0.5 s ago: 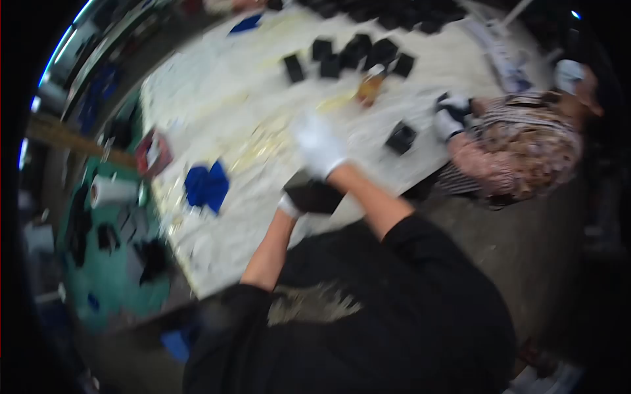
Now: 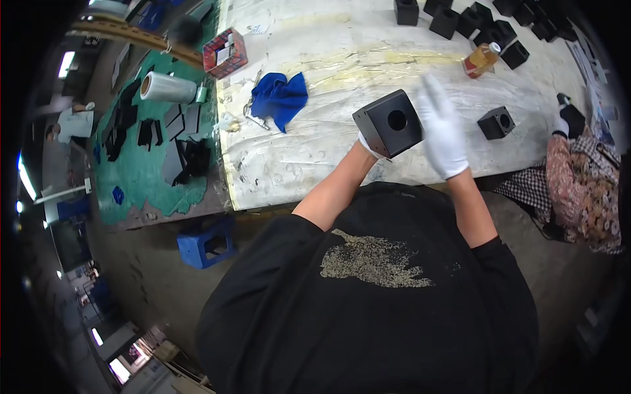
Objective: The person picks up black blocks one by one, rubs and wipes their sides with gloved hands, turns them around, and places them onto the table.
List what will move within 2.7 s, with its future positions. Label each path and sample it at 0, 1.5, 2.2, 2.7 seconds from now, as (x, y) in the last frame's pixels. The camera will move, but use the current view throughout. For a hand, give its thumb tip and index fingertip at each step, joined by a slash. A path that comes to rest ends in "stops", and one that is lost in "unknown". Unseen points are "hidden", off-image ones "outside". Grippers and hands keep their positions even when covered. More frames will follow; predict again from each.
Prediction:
black block with round hole: (388, 124) (419, 147) (404, 149) (411, 135)
left hand: (388, 106)/(402, 97) (405, 133)/(418, 119) (405, 138)/(408, 131) (401, 125)/(406, 123)
right hand: (420, 94)/(424, 76) (451, 131)/(450, 130) (407, 129)/(415, 112) (434, 108)/(427, 107)

